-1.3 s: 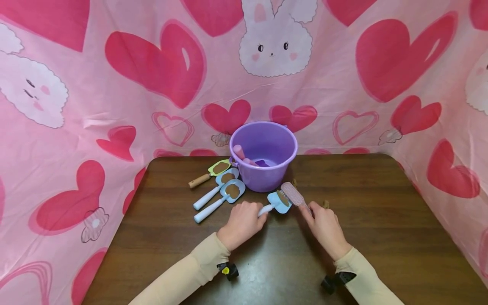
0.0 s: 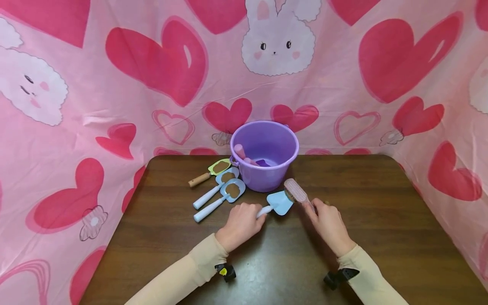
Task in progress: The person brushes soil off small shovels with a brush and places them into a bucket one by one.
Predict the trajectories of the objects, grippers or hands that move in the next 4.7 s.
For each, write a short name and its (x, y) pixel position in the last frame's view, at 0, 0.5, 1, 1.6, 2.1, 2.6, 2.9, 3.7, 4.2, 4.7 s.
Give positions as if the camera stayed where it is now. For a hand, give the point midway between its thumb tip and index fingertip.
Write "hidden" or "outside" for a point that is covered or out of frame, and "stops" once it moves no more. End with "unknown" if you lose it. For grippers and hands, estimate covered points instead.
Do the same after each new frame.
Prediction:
pink scrub brush: (300, 195) (296, 199) (289, 205) (289, 206) (303, 196) (297, 208) (293, 211) (295, 208) (290, 210) (300, 202)
right hand: (309, 211) (306, 215) (300, 219) (300, 219) (311, 211) (304, 222) (300, 226) (301, 220) (297, 223) (306, 218)

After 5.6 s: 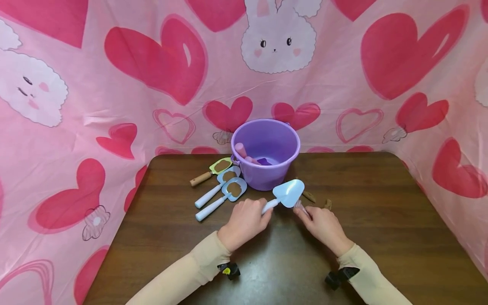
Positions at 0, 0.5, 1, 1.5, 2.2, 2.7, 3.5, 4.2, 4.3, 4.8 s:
pink scrub brush: (299, 207) (299, 207) (300, 202) (298, 206) (299, 206) (304, 200) (306, 198) (304, 200) (305, 198) (301, 204)
right hand: (302, 219) (300, 219) (304, 216) (301, 218) (302, 219) (309, 215) (313, 214) (310, 216) (313, 214) (307, 218)

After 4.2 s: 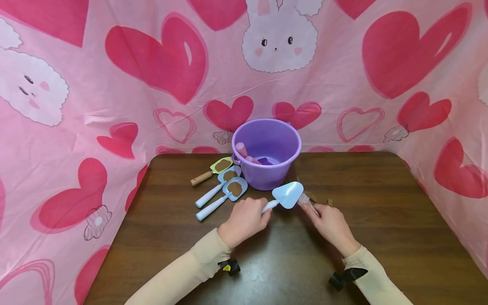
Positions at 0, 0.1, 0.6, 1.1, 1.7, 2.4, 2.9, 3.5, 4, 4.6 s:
pink scrub brush: (305, 200) (306, 198) (302, 204) (311, 193) (308, 198) (301, 206) (311, 194) (305, 202) (315, 191) (310, 197)
right hand: (311, 216) (314, 214) (308, 218) (319, 211) (315, 215) (306, 219) (321, 213) (312, 218) (324, 210) (319, 214)

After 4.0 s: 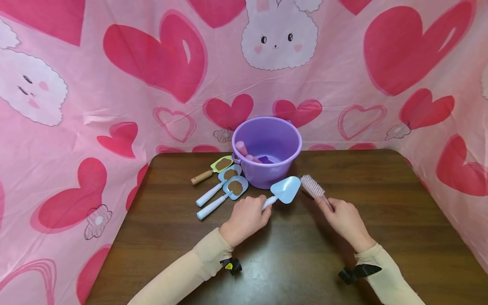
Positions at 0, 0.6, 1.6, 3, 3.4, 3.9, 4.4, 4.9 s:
pink scrub brush: (316, 190) (311, 196) (317, 186) (310, 201) (310, 200) (309, 197) (305, 200) (302, 206)
light blue pointed shovel: (278, 196) (280, 196) (281, 197) (259, 155) (257, 160) stops
left hand: (266, 210) (269, 210) (268, 210) (264, 154) (251, 158) (228, 180) (218, 205) (217, 212)
right hand: (325, 209) (319, 213) (325, 205) (321, 219) (322, 218) (316, 217) (314, 211) (314, 215)

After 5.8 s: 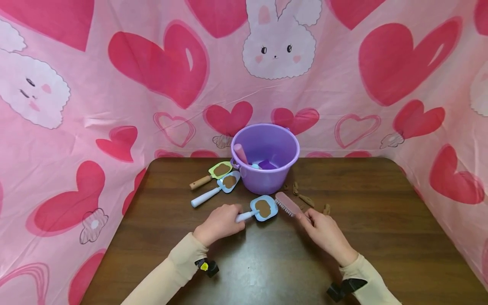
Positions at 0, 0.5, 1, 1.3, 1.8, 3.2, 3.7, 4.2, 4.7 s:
light blue rounded shovel: (255, 212) (272, 209) (272, 206) stops
left hand: (240, 223) (260, 217) (263, 216) (262, 216) stops

